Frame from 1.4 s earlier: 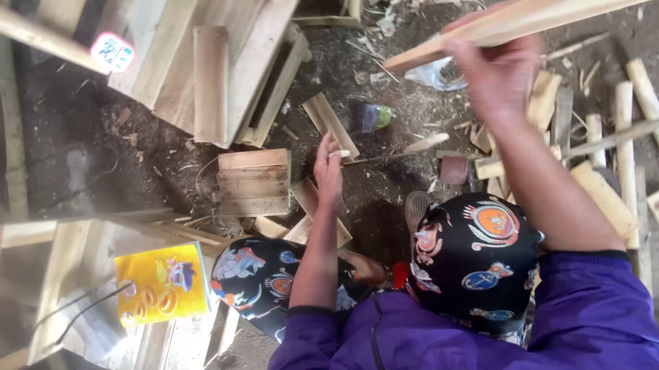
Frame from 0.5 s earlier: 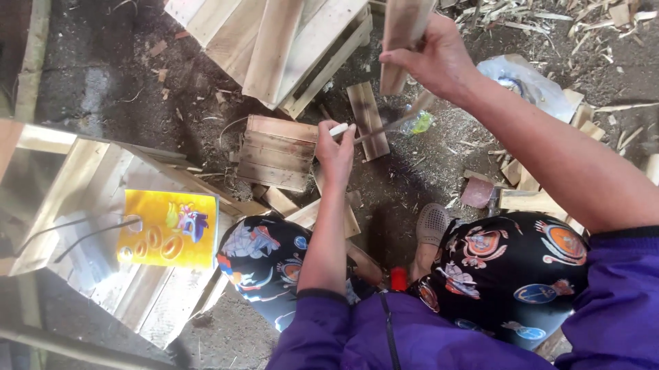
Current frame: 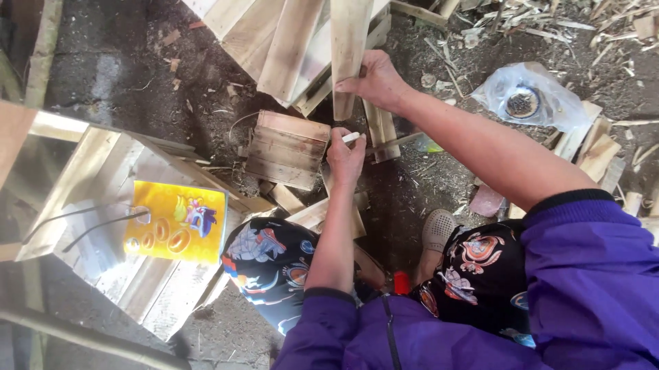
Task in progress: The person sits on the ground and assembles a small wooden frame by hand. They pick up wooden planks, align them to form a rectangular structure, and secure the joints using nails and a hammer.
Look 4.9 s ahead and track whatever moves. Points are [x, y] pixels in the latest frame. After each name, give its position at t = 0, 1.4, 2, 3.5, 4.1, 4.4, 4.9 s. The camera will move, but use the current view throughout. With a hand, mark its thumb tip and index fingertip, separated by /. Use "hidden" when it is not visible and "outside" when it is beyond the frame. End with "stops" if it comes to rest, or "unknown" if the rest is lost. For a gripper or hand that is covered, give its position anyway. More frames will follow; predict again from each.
long tapered wooden plank: [349, 46] [307, 51] stops
two-legged wooden frame: [393, 143] [383, 151] [391, 147] [408, 146] stops
left hand: [362, 136]/[350, 138] [342, 137]/[318, 120] [340, 135]/[349, 148] [372, 146]/[374, 145] stops
right hand: [332, 87]/[333, 82] [324, 91]/[314, 75] [369, 93]/[359, 65] [441, 109]/[447, 101] [450, 116]/[452, 87] stops

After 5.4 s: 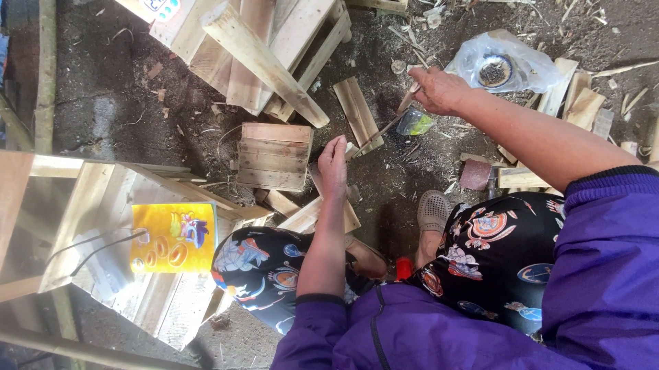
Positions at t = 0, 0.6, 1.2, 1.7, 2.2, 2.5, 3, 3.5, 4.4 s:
left hand: [343, 140]/[345, 135] [347, 141]/[346, 136] [348, 141]/[353, 145] [354, 145]/[346, 138] [357, 146]/[346, 138] [353, 143]/[352, 143] [300, 108]/[255, 107] [260, 56]/[255, 53] [258, 100]/[234, 95]
right hand: [414, 95]/[409, 77] [414, 99]/[410, 74] [409, 101]/[408, 88] [417, 101]/[410, 77] [414, 101]/[408, 78] [413, 102]/[411, 96] [413, 98]/[407, 78] [409, 94]/[406, 76] [404, 93]/[403, 74]

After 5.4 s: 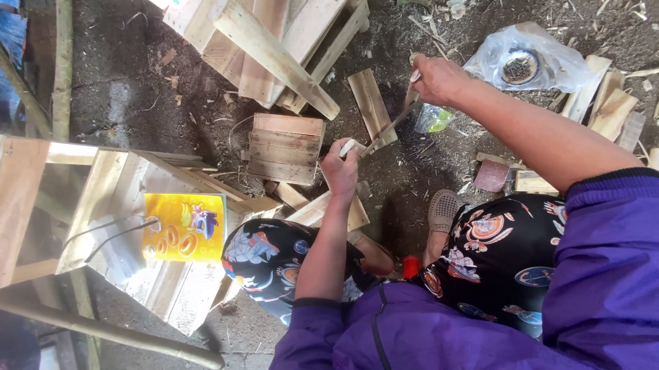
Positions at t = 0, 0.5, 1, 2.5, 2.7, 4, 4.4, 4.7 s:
two-legged wooden frame: [389, 127] [403, 139] [407, 124] [424, 129] [426, 128] [425, 130] [410, 126] [404, 128]
short flat wooden slat: hidden hidden hidden hidden hidden [547, 190] [583, 201] [547, 80]
left hand: [357, 146]/[359, 143] [374, 156]/[373, 152] [380, 153]/[378, 145] [383, 153]/[381, 140] [383, 153]/[381, 140] [383, 154]/[378, 137] [380, 155]/[373, 145] [378, 156]/[374, 146]
right hand: [419, 87]/[418, 76] [429, 99]/[430, 85] [436, 86]/[431, 68] [535, 198]/[548, 197] [549, 210]/[569, 202] [551, 233]/[580, 233] [552, 221]/[573, 225] [511, 122]/[534, 91]

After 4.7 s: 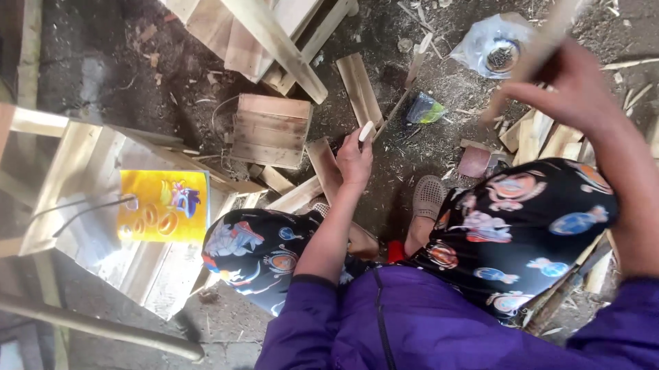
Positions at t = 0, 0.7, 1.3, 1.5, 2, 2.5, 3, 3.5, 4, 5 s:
two-legged wooden frame: [395, 108] [407, 92] [404, 91] [404, 95] [406, 97] stops
short flat wooden slat: [537, 51] [330, 86] [330, 89] [331, 98] [333, 98] [334, 104] [337, 104] [338, 105] [345, 111] [342, 111]
left hand: [369, 136]/[365, 126] [367, 135]/[363, 127] [369, 136]/[367, 127] [371, 138]/[367, 131] [378, 140]/[376, 132] [379, 143]/[376, 135] [379, 143]/[376, 135] [379, 144]/[376, 134] stops
right hand: [503, 93]/[525, 64] [339, 115]/[347, 97] [342, 119]/[349, 99] [345, 125]/[350, 103] [344, 125]/[353, 106] [346, 129]/[356, 113] [348, 130]/[358, 113] [349, 128]/[354, 108] [354, 120]/[353, 108] [352, 121]/[350, 109]

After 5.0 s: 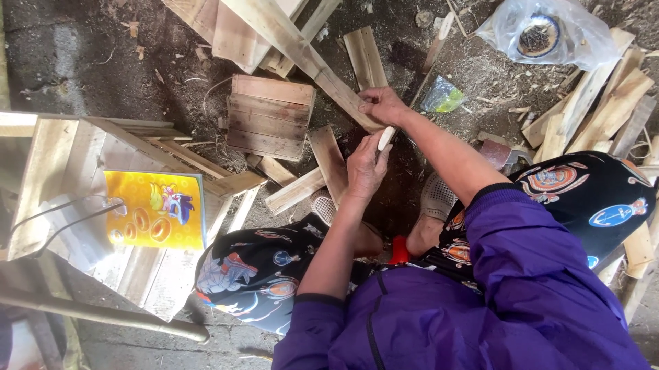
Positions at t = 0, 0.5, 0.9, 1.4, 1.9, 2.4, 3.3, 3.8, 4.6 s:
long tapered wooden plank: [273, 26] [273, 26] [273, 26] [273, 26] [273, 26] [273, 26] [254, 10] [261, 27] [261, 27]
left hand: [392, 145]/[388, 131] [388, 147]/[371, 123] [394, 147]/[380, 115] [391, 153]/[367, 115] [356, 137]/[332, 113] [364, 119]/[343, 117] [312, 68]/[287, 61] [365, 117]/[347, 117] [355, 103]/[352, 103]
right hand: [359, 110]/[357, 96] [361, 108]/[360, 93] [361, 112]/[360, 96] [361, 109]/[359, 94] [363, 109]/[361, 97] [366, 105]/[364, 93] [378, 114]/[368, 104] [378, 112]/[369, 100] [398, 115]/[375, 104]

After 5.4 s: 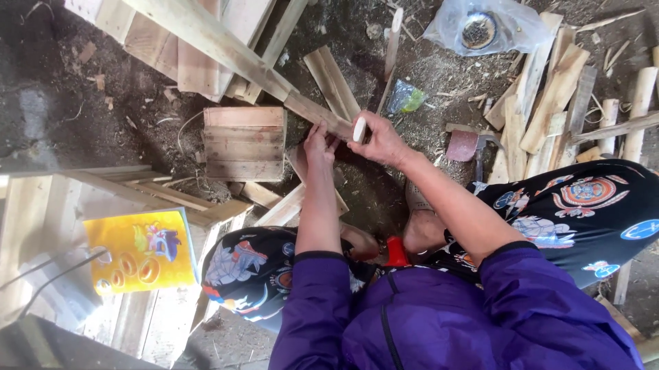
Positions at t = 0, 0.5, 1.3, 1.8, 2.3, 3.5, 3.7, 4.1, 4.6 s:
right hand: [350, 145]/[355, 128] [349, 149]/[352, 135] [349, 154]/[352, 140] [347, 158]/[350, 143] [344, 162]/[348, 139] [368, 161]/[368, 126] [369, 162]/[369, 127] [363, 163]/[366, 127] [355, 158]/[358, 131]

